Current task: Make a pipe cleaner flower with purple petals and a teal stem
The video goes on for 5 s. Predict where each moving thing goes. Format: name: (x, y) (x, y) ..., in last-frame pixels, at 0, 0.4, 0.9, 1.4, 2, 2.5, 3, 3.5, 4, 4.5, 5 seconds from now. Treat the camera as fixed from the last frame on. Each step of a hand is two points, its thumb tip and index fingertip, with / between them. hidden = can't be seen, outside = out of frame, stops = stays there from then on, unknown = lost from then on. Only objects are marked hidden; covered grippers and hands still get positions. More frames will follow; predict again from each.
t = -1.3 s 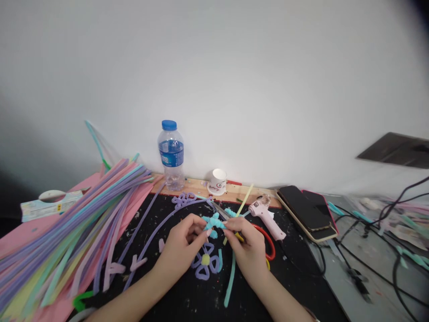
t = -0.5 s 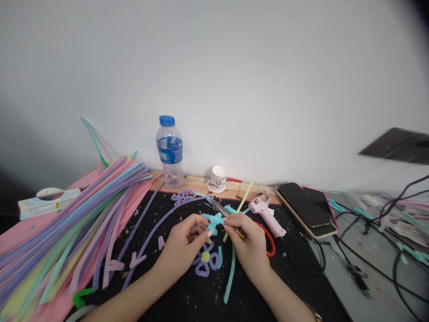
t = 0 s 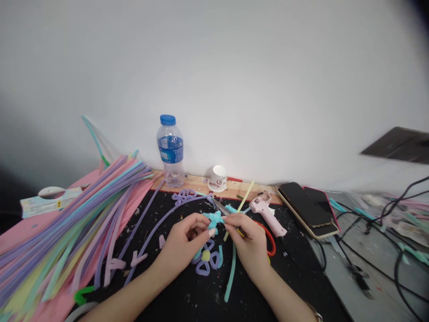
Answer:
teal pipe cleaner stem with crosspiece: (212, 224) (209, 231) (209, 236) (208, 238) (203, 243) (204, 241) (204, 242) (206, 241) (203, 229) (196, 218) (194, 213)
left hand: (214, 230)/(211, 226) (215, 231)/(214, 228) (213, 223)/(212, 221) (210, 222)/(212, 220) (209, 222)/(213, 221) (209, 221)/(212, 222) (209, 224)/(212, 222) (210, 223)/(212, 221) (209, 224)/(207, 222) (200, 211)/(199, 204) (201, 212)/(205, 212)
right hand: (227, 223)/(222, 225) (225, 225)/(219, 223) (224, 226)/(220, 223) (223, 226)/(219, 223) (223, 226)/(218, 224) (222, 226)/(218, 223) (222, 228)/(218, 226) (223, 226)/(219, 224) (246, 210)/(243, 202) (267, 219)/(274, 209) (270, 212)/(276, 203)

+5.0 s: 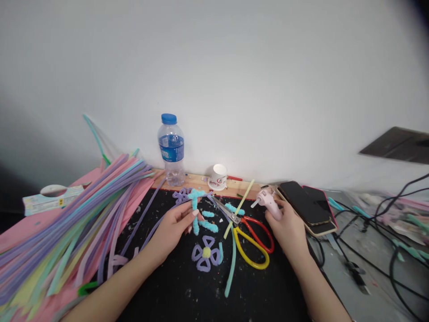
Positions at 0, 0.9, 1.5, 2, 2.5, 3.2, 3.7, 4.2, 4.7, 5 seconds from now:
teal pipe cleaner stem with crosspiece: (195, 211) (197, 212) (195, 206) (195, 207) (197, 208) (206, 214) (206, 214) (193, 205) stops
pink hot glue gun: (269, 204) (284, 203) (255, 210) (265, 203) (269, 207) stops
left hand: (202, 210)/(205, 210) (202, 211)/(198, 212) (199, 209)/(199, 205) (198, 209)/(199, 203) (201, 212)/(202, 206) (206, 220)/(208, 213) (207, 221)/(209, 213) (197, 207)/(195, 203) stops
right hand: (270, 211)/(275, 201) (268, 213)/(267, 216) (253, 218)/(252, 205) (256, 209)/(256, 200) (216, 212)/(213, 210) (216, 220)/(209, 217) (216, 221)/(209, 218) (219, 214)/(211, 212) (220, 217)/(212, 215) (220, 218)/(213, 216)

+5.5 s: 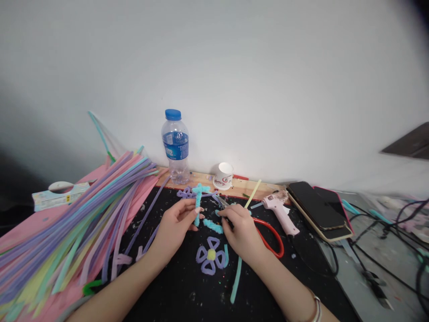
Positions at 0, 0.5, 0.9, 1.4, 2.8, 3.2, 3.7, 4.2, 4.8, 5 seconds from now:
teal pipe cleaner stem with crosspiece: (198, 205) (198, 205) (198, 205) (208, 212) (211, 217) (211, 217) (210, 219) (214, 222) (202, 209) (202, 207)
short twisted teal pipe cleaner piece: (219, 213) (218, 217) (216, 219) (214, 213) (210, 217) (211, 216) (211, 216) (217, 220) stops
left hand: (201, 208)/(200, 203) (201, 208)/(200, 204) (202, 208)/(201, 203) (211, 218)/(210, 209) (214, 223)/(214, 219) (212, 220)/(214, 218) (211, 218)/(212, 216) (216, 228)/(215, 220) (204, 211)/(202, 204) (204, 210)/(203, 203)
right hand: (225, 218)/(218, 217) (224, 223)/(217, 222) (223, 224)/(216, 223) (225, 219)/(220, 216) (222, 220)/(217, 220) (221, 220)/(216, 220) (223, 222)/(218, 219) (227, 224)/(222, 226) (253, 215)/(247, 205) (279, 211)/(286, 201)

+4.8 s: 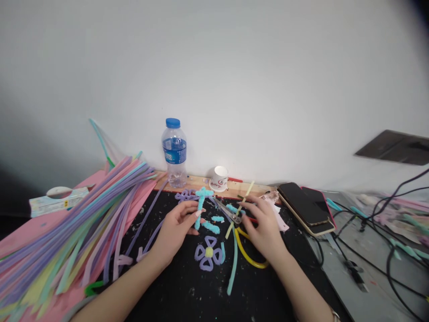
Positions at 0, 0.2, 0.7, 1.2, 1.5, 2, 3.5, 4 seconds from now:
teal pipe cleaner stem with crosspiece: (200, 209) (200, 208) (201, 207) (206, 210) (208, 212) (208, 213) (202, 207) (199, 205)
pink hot glue gun: (274, 210) (269, 205) (278, 199) (245, 230) (243, 229) (243, 229) (251, 210) (264, 205)
left hand: (202, 210)/(200, 205) (201, 210)/(200, 204) (204, 211)/(202, 207) (208, 217)/(207, 213) (209, 219)/(208, 216) (210, 219)/(209, 216) (204, 213)/(203, 209) (201, 209)/(200, 206)
right hand: (246, 213)/(241, 204) (270, 210)/(276, 200) (273, 206)/(278, 199) (239, 234)/(237, 229) (236, 235)/(237, 234) (236, 235)/(240, 237) (249, 217)/(249, 212) (265, 211)/(272, 199)

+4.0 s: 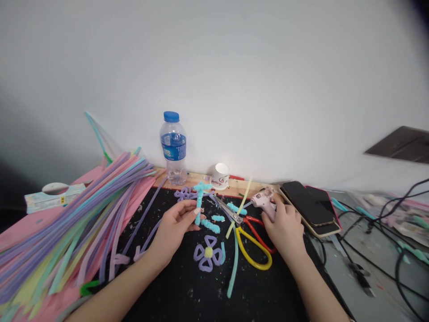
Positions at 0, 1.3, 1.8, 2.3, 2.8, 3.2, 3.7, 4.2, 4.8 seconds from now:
teal pipe cleaner stem with crosspiece: (199, 204) (218, 224) (218, 225) (218, 227) (215, 222) (217, 228) stops
left hand: (201, 208)/(200, 204) (218, 231)/(219, 227) (217, 232)/(219, 226) (218, 233)/(221, 224) (216, 228)/(216, 221) (218, 234)/(222, 223) stops
right hand: (267, 210)/(275, 199) (230, 229)/(222, 222) (230, 228)/(224, 229) (229, 228)/(222, 227) (228, 227)/(226, 224) (230, 228)/(226, 237) stops

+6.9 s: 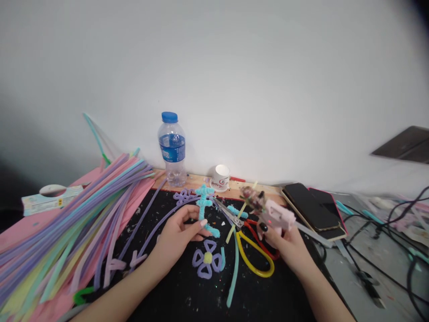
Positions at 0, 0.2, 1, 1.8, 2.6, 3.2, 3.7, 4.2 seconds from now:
teal pipe cleaner stem with crosspiece: (202, 207) (205, 208) (210, 213) (209, 214) (200, 205) (196, 200) (205, 207) (215, 216)
pink hot glue gun: (273, 212) (258, 232) (247, 240) (246, 239) (267, 205) (272, 210) stops
short twisted teal pipe cleaner piece: (204, 203) (208, 203) (214, 208) (213, 207) (203, 198) (198, 196) (208, 202) (219, 213)
longer twisted teal pipe cleaner piece: (212, 230) (212, 230) (212, 230) (212, 230) (212, 230) (210, 231) (223, 224) (216, 229)
left hand: (208, 219)/(201, 214) (211, 223)/(204, 216) (212, 231)/(207, 221) (212, 231)/(206, 220) (207, 219)/(199, 212) (204, 214)/(197, 207) (209, 225)/(204, 217) (214, 236)/(211, 225)
right hand: (262, 225)/(258, 218) (248, 240)/(249, 240) (239, 247)/(247, 255) (240, 246)/(248, 253) (267, 216)/(268, 204) (221, 231)/(219, 224) (230, 228)/(229, 225) (228, 231)/(220, 230)

